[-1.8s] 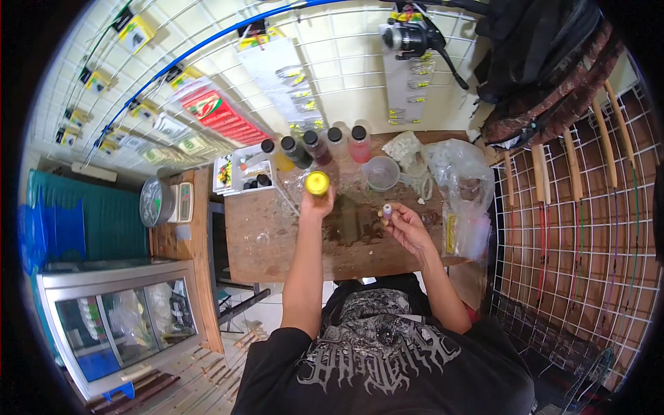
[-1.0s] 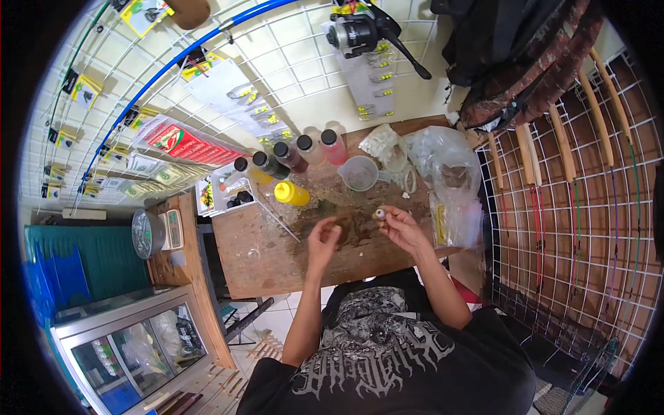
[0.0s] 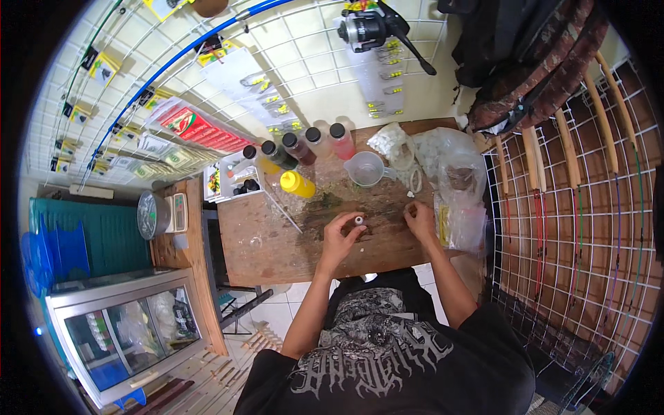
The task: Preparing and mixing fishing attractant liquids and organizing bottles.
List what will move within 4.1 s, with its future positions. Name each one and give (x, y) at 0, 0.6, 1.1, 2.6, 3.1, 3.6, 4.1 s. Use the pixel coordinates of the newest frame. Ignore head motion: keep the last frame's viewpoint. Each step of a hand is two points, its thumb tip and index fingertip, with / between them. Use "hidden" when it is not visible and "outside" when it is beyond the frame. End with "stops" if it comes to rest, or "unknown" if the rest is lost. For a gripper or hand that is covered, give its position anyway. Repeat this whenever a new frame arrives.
small dropper bottle: (359, 222) (363, 228) (365, 234) (325, 246) (284, 281) (247, 325) (217, 347)
small white bottle cap: hidden hidden hidden (328, 240) (283, 276) (241, 319) (212, 346)
left hand: (363, 228)/(361, 214) (367, 235)/(366, 221) (368, 240)/(366, 228) (331, 250)/(327, 240) (288, 286)/(281, 281) (249, 325)/(241, 327) (216, 349)/(210, 351)
right hand: (403, 212)/(407, 207) (372, 227)/(370, 222) (371, 236)/(371, 230) (328, 249)/(328, 241) (282, 282)/(282, 278) (236, 329)/(240, 321) (200, 358)/(200, 350)

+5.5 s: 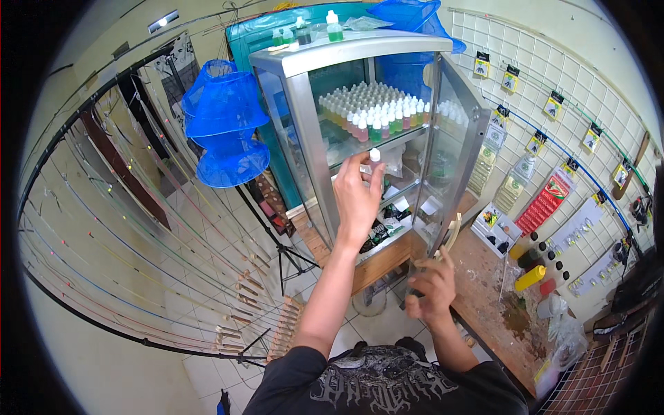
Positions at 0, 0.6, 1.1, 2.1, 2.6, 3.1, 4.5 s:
small dropper bottle: (373, 164) (362, 142) (363, 139) (367, 140) (367, 140) hidden hidden
small white bottle cap: (375, 155) (362, 132) (362, 129) (367, 130) (367, 130) hidden hidden
metal-framed glass cabinet door: (453, 161) (464, 155) (472, 155) (456, 152) (388, 150) (411, 151) (584, 240)
left hand: (380, 168)/(368, 157) (365, 144)/(353, 136) (366, 146)/(353, 135) (378, 247)/(372, 238) (367, 266)/(358, 257) (353, 252)/(341, 241) (535, 352)/(537, 348)
right hand: (404, 287)/(413, 279) (421, 277)/(425, 274) (429, 279)/(433, 274) (412, 302)/(418, 292) (405, 298)/(410, 293) (449, 331)/(455, 327) (520, 377)/(523, 377)

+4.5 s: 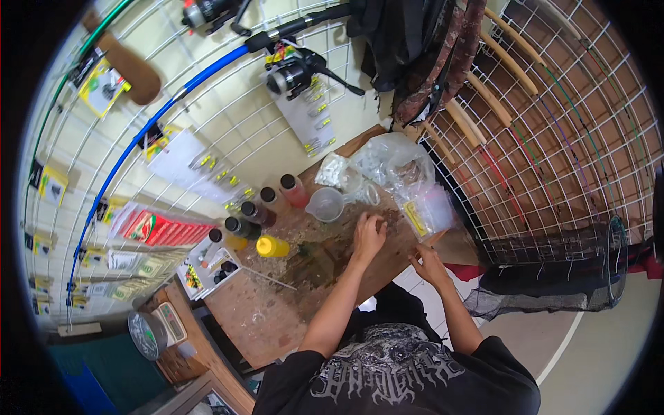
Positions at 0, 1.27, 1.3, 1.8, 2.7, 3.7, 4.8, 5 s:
small dropper bottle: hidden (403, 189) (404, 191) (393, 212) (389, 209) (384, 218) stops
left hand: (384, 225)/(381, 219) (366, 218)/(363, 205) (367, 218)/(364, 204) (363, 212)/(360, 207) (369, 212)/(367, 209) (371, 219)/(367, 212) (337, 179)/(334, 185) (334, 180)/(332, 185)
right hand: (410, 258)/(412, 249) (401, 188)/(402, 181) (402, 192)/(403, 184) (392, 215)/(393, 207) (389, 213)/(389, 205) (385, 221)/(383, 210) stops

